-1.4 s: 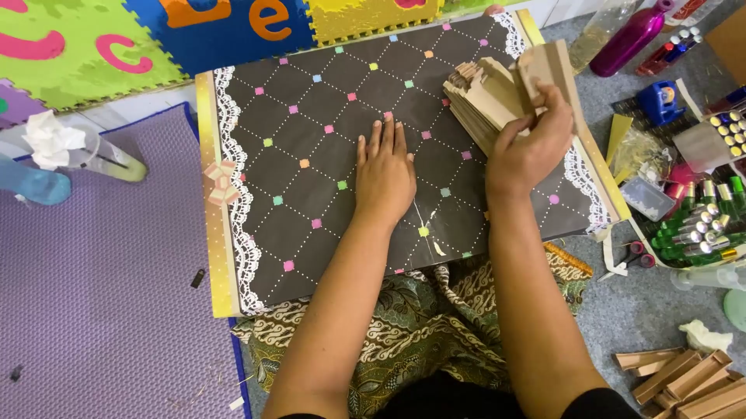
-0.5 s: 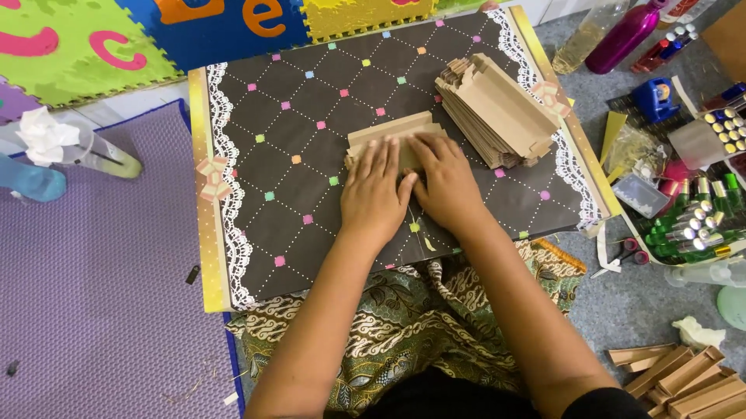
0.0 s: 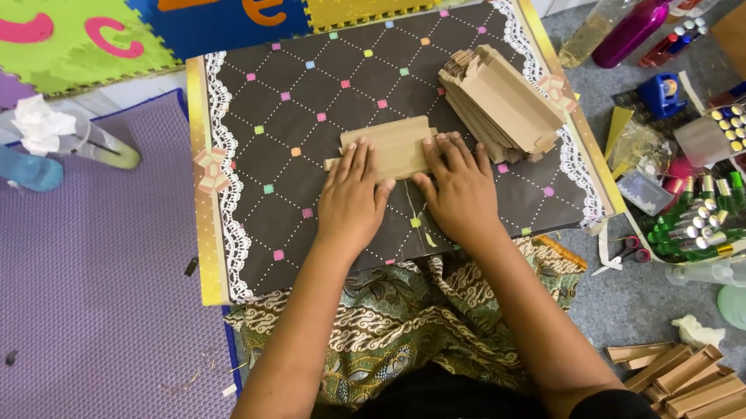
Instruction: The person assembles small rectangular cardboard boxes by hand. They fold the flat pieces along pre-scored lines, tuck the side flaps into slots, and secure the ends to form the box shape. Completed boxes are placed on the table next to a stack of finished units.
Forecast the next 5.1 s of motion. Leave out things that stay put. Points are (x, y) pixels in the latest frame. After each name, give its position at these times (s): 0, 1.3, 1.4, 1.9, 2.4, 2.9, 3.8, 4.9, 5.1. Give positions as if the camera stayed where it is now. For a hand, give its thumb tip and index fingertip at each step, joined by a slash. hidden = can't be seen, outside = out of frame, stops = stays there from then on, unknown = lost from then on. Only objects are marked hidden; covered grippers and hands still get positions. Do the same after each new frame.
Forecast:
brown cardboard box blank: (392, 149) (396, 165) (396, 165) (394, 162) (394, 161) (399, 158) (396, 166) (398, 170) (401, 162)
left hand: (391, 182)/(372, 150) (384, 201)/(384, 161) (384, 197)/(384, 161) (386, 189)/(383, 185) (386, 191)/(382, 188) (376, 176)/(373, 146) (382, 165)/(384, 158) (373, 189)/(388, 181) (376, 189)/(390, 175)
right hand: (412, 177)/(424, 144) (406, 194)/(398, 169) (405, 189)/(400, 167) (411, 186)/(417, 179) (418, 181)/(419, 175) (417, 166)/(426, 154) (414, 161)/(412, 157) (433, 178)/(412, 175) (436, 180)/(410, 166)

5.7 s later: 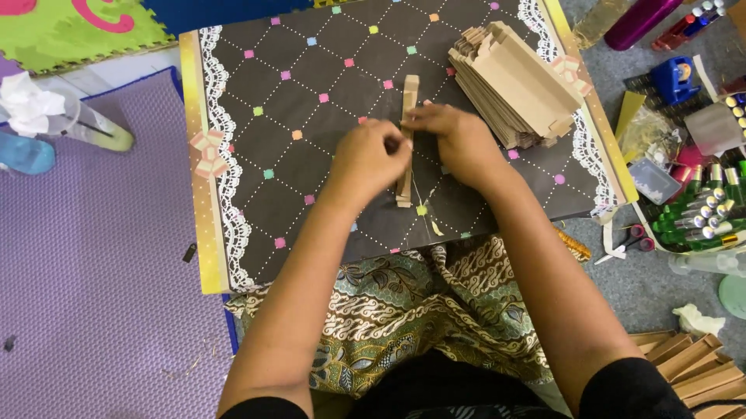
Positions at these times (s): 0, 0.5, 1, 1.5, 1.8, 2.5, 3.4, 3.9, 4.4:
brown cardboard box blank: (407, 141) (414, 121) (408, 129) (411, 138) (428, 142) (420, 150) (412, 125) (405, 116) (409, 122)
left hand: (411, 146)/(401, 147) (414, 112)/(413, 99) (396, 103)/(399, 79) (396, 99)/(402, 94) (406, 101)/(409, 101) (400, 111)/(398, 78) (399, 78)/(399, 57) (382, 68)/(393, 63) (387, 65)/(382, 46)
right hand: (443, 129)/(402, 128) (416, 101)/(425, 59) (418, 108)/(422, 74) (417, 107)/(419, 98) (427, 93)/(420, 98) (430, 92)/(443, 93) (405, 76)/(416, 63) (406, 58)/(406, 43) (404, 67)/(401, 45)

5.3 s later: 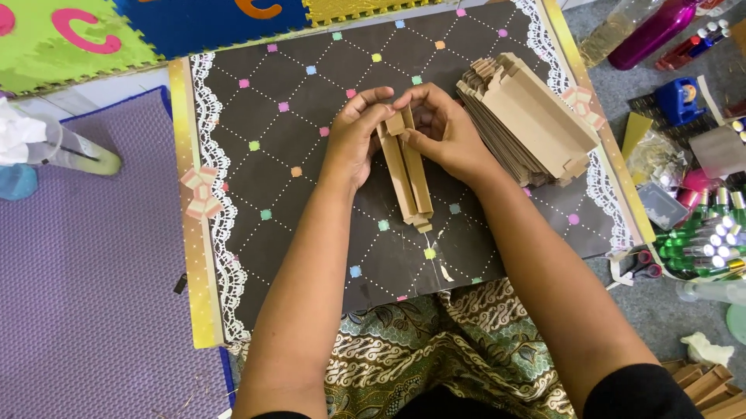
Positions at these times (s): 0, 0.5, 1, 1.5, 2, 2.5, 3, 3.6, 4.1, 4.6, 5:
brown cardboard box blank: (406, 168) (409, 164) (395, 166) (405, 166) (401, 144) (419, 91) (428, 120) (410, 155) (409, 165) (409, 165) (426, 156)
left hand: (393, 110)/(390, 91) (397, 108)/(392, 88) (392, 113)/(382, 97) (404, 118)/(406, 97) (374, 92)/(369, 85) (354, 113)/(367, 99) (413, 154)/(422, 118) (407, 105)/(409, 92) (394, 109)/(398, 93) (396, 115)/(398, 107) (413, 110)/(418, 91)
right hand: (398, 132)/(397, 100) (396, 131)/(399, 95) (391, 139)/(398, 102) (399, 112)/(409, 98) (388, 147)/(398, 84) (443, 81)/(456, 61) (431, 91)/(456, 61) (410, 110)/(428, 99) (412, 111)/(413, 102) (414, 105)/(409, 97) (423, 96)/(423, 95)

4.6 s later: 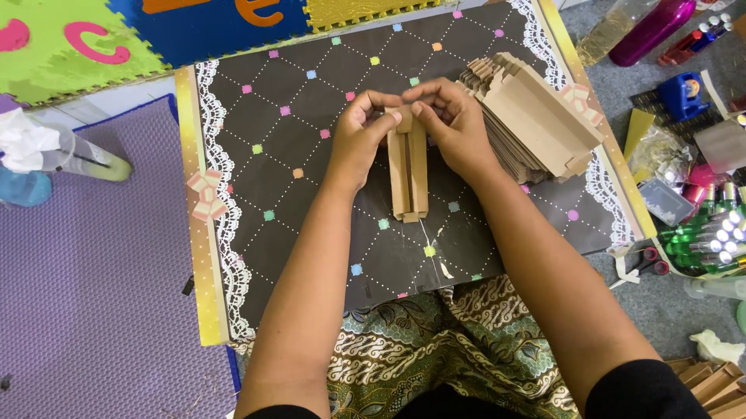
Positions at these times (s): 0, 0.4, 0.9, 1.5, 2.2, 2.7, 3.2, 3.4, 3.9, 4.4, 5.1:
brown cardboard box blank: (408, 164) (424, 155) (404, 152) (423, 152) (343, 103) (362, 118) (408, 147) (411, 142) (403, 137) stops
left hand: (394, 115)/(396, 108) (410, 110)/(415, 92) (399, 101)/(409, 86) (407, 107)/(420, 102) (321, 90)/(309, 68) (359, 95)/(344, 62) (411, 132)/(420, 70) (414, 138)/(429, 79) (412, 113)/(404, 67) (413, 102)/(411, 63) (409, 121)/(415, 61)
right hand: (411, 105)/(406, 98) (419, 96)/(420, 95) (420, 96)/(414, 91) (425, 88)/(423, 91) (403, 137)/(386, 99) (387, 140)/(391, 137) (426, 101)/(431, 79) (442, 79)/(443, 68) (432, 86)/(437, 78) (423, 94)/(427, 78) (429, 90)/(424, 81)

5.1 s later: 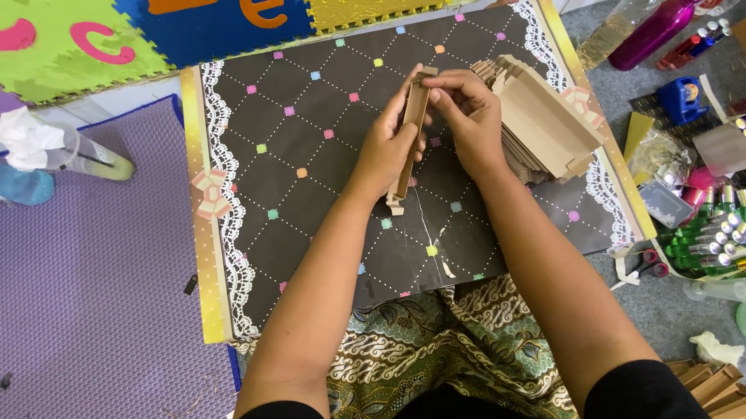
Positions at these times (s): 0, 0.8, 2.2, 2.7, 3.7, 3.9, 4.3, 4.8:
brown cardboard box blank: (409, 140) (402, 148) (401, 78) (390, 113) (402, 150) (401, 152) (404, 158) (405, 117)
left hand: (412, 122)/(418, 63) (416, 108)/(414, 73) (360, 91)/(413, 81) (374, 86)/(405, 91) (410, 106)/(426, 119) (418, 106)/(426, 107) (426, 118)/(433, 120) (402, 101)/(402, 94)
right hand: (432, 91)/(427, 82) (421, 102)/(422, 87) (407, 134)/(415, 136) (420, 110)/(424, 118) (426, 99)/(420, 91) (417, 103)/(419, 89) (425, 108)/(426, 100) (432, 94)/(446, 51)

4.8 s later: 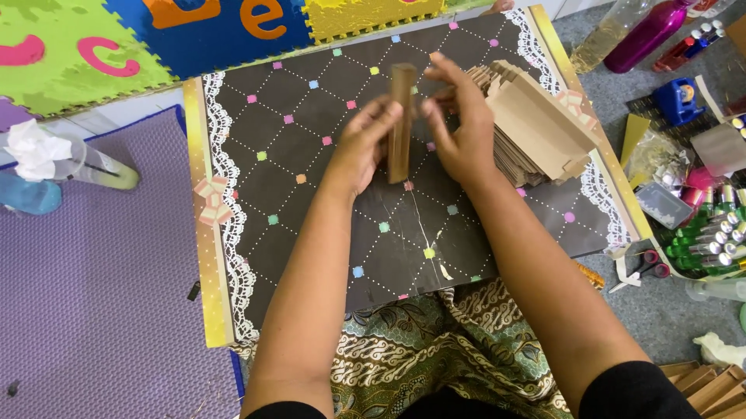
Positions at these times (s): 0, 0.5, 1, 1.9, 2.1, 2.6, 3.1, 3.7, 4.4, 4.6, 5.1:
brown cardboard box blank: (400, 123) (368, 97) (351, 113) (325, 116) (319, 116) (301, 123) stops
brown cardboard box blank: (540, 120) (540, 120) (540, 120) (539, 116) (537, 107) (403, 155) (395, 134) (393, 134) (390, 142) (391, 142) (393, 148)
left hand: (396, 108)/(397, 101) (359, 94)/(359, 79) (341, 101)/(305, 72) (345, 98)/(338, 68) (345, 124)/(348, 97) (378, 119)/(385, 106) (392, 149)/(391, 146) (368, 150)/(376, 134) (370, 140)/(368, 136) (370, 140)/(370, 124) (367, 143)/(372, 141)
right hand: (424, 101)/(436, 59) (402, 114)/(404, 106) (420, 112)/(424, 94) (565, 107)/(579, 109) (578, 98)/(583, 94) (428, 131)/(422, 125) (416, 130)/(410, 110) (417, 148)/(411, 105) (414, 147)/(412, 136) (417, 147)/(413, 133) (417, 142)/(422, 140)

